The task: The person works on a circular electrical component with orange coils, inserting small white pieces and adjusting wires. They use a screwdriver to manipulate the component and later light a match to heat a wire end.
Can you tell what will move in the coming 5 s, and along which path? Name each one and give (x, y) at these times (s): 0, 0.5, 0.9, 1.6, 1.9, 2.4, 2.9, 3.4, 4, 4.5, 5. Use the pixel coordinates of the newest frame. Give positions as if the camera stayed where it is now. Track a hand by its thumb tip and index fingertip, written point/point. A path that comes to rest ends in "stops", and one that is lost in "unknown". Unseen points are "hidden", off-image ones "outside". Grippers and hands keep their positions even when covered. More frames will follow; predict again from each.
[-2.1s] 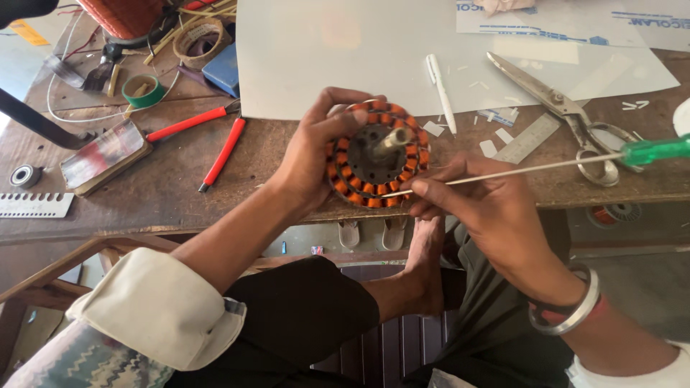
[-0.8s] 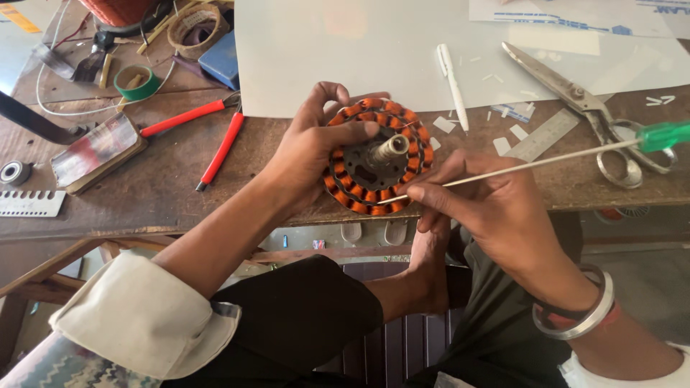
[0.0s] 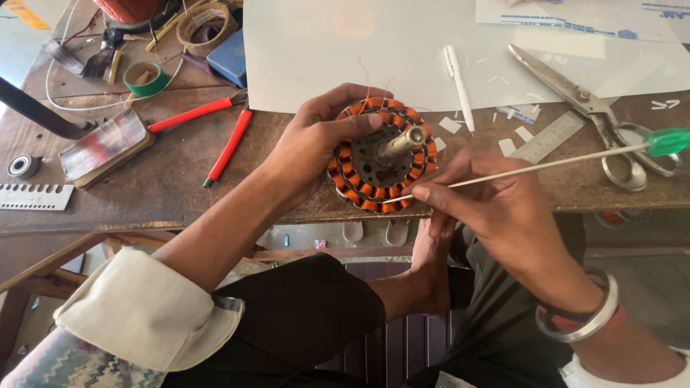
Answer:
round motor stator with orange coils: (382, 155) (377, 157) (379, 156) (382, 154) (379, 157) (382, 152) (388, 157) (410, 158) (387, 164) (375, 136) (314, 222)
green-handled screwdriver: (563, 162) (555, 167) (552, 167) (565, 216) (555, 193) (497, 301) (625, 158) (488, 83) (501, 74) (652, 83) (689, 253)
left hand: (378, 117)/(385, 99) (377, 126)/(387, 91) (375, 123)/(389, 103) (371, 117)/(375, 95) (376, 127)/(376, 95) (378, 124)/(388, 94) (365, 142)/(348, 122) (389, 225)/(386, 210) (411, 194)/(432, 92) (351, 43)/(410, 60) (327, 165)/(399, 153)
right hand: (426, 194)/(426, 194) (419, 196)/(420, 194) (417, 191)/(425, 195) (422, 204)/(418, 207) (414, 199)/(415, 205) (390, 226)/(397, 229) (664, 76)/(588, 152) (477, 97)/(488, 80) (508, 112)/(508, 74) (647, 102)/(631, 94) (590, 241)/(604, 209)

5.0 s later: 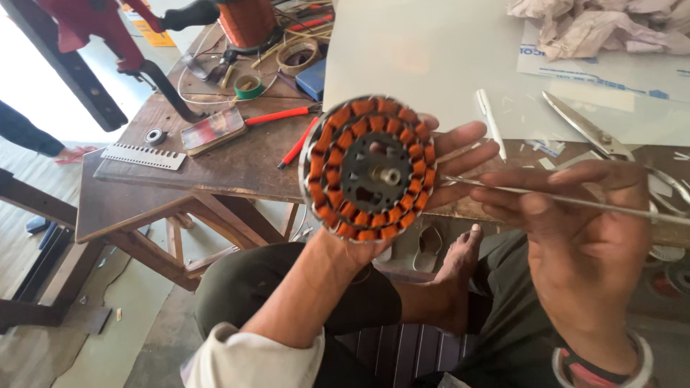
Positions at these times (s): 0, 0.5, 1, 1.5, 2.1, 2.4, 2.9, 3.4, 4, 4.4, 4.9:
round motor stator with orange coils: (370, 169) (380, 200) (379, 201) (384, 205) (370, 194) (370, 194) (410, 142) (416, 149) (423, 151) (435, 153) (433, 151)
green-handled screwdriver: (604, 206) (578, 253) (582, 227) (571, 197) (609, 207) (638, 121) (555, 89) (533, 88) stops
left hand: (384, 134)/(430, 132) (388, 158)/(431, 160) (372, 156)/(414, 154) (372, 164)/(413, 164) (368, 164)/(416, 155) (379, 161)/(418, 149) (431, 93)/(416, 105) (462, 109)/(440, 113) (464, 158)/(453, 101) (439, 168)/(434, 125) (443, 150)/(439, 86)
right hand: (544, 196)/(555, 178) (521, 217)/(542, 208) (522, 199)/(530, 189) (498, 175)/(509, 157) (568, 195)/(563, 188) (574, 158)/(564, 144) (562, 133)/(580, 94) (502, 185)/(501, 156) (484, 143)/(502, 95) (450, 170)/(453, 128) (435, 169)/(439, 125)

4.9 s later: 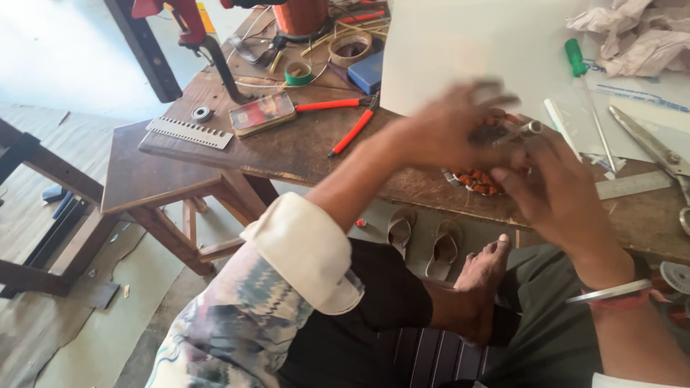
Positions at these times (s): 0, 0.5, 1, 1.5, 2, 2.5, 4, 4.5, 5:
large white sheet: (517, 59) (545, 48) (618, 27) (595, 8) outside (560, 2) (623, 34) stops
left hand: (508, 154)/(513, 89) (476, 19)/(453, 30) outside outside outside (489, 71)/(493, 50) (606, 202)/(585, 180) (503, 104)/(502, 84) (551, 90)/(557, 74)
right hand: (502, 171)/(512, 128) (467, 205)/(495, 129) (474, 207)/(509, 132) (493, 196)/(529, 113) (616, 99)/(655, 54) (645, 26)/(649, 4) unknown

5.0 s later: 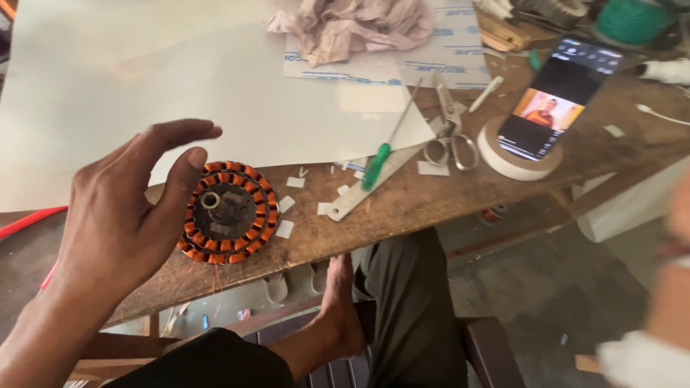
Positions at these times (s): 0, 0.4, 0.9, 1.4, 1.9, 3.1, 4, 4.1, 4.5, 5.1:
green and pink matchbox: hidden (287, 221) (185, 190) (179, 203) (182, 208) (126, 221) (129, 240) (130, 238) (125, 237) outside
left hand: (200, 155)/(207, 131) (258, 241)/(240, 175) (185, 210)/(158, 167) (135, 184)/(165, 168) (157, 208)/(222, 165) (147, 232)/(137, 211) (149, 244)/(143, 231) (148, 244)/(142, 231) (151, 252)/(138, 222) outside/(75, 373)
right hand: outside (290, 188)/(290, 180) (217, 211)/(202, 175) (229, 254)/(195, 232) (223, 225)/(174, 222) (247, 234)/(242, 183) (220, 294)/(177, 281) (226, 286)/(182, 284) (236, 329)/(213, 324) (331, 338)/(310, 317)

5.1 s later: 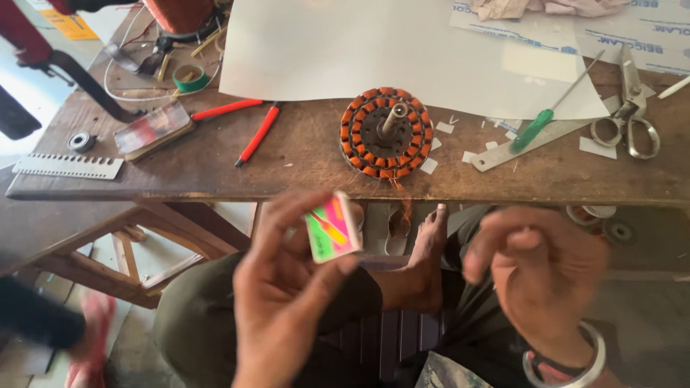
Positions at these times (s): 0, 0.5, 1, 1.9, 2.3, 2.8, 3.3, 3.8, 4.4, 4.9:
green and pink matchbox: (333, 227) (379, 266) (343, 289) (376, 245) (366, 235) (337, 221) (310, 211) (311, 210) (311, 209) (284, 210)
wooden matchstick: hidden (480, 233) (473, 239) (456, 254) (455, 212) (467, 178) (406, 192) stops
left hand: (360, 257)/(331, 192) (387, 304)/(368, 232) (351, 326)/(329, 257) (382, 277)/(358, 213) (371, 259)/(346, 205) (346, 243)/(313, 198) (320, 231)/(285, 194) (319, 233)/(283, 195) (319, 231)/(283, 192) (296, 235)/(255, 191)
right hand: (524, 235)/(496, 218) (499, 232)/(471, 222) (360, 264)/(365, 259) (460, 254)/(461, 236) (468, 210)/(473, 202) (485, 198)/(485, 191) (424, 202)/(425, 192) stops

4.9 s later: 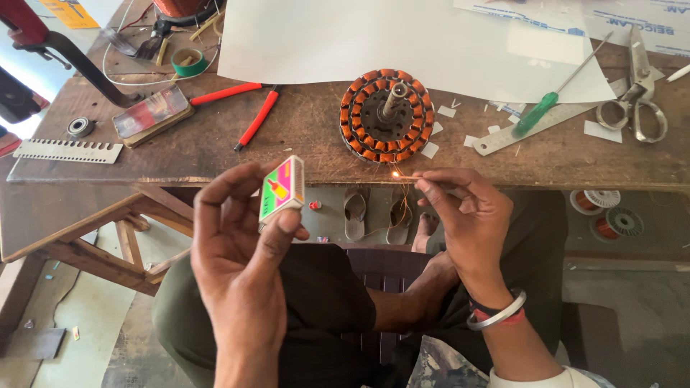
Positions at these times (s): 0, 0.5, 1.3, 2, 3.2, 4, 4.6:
green and pink matchbox: (281, 189) (239, 187) (257, 189) (261, 188) stops
wooden matchstick: (410, 177) (414, 185) (410, 201) (405, 211) (408, 217) (410, 214) (396, 224)
left hand: (293, 213)/(251, 169) (254, 210)/(203, 169) (277, 213)/(220, 172) (280, 213)/(222, 171) stops
right hand: (424, 185)/(426, 176) (428, 195)/(431, 183) (425, 210)/(427, 198) (418, 219)/(418, 208) (422, 225)/(425, 213) (424, 222)/(425, 212) (409, 232)/(410, 221)

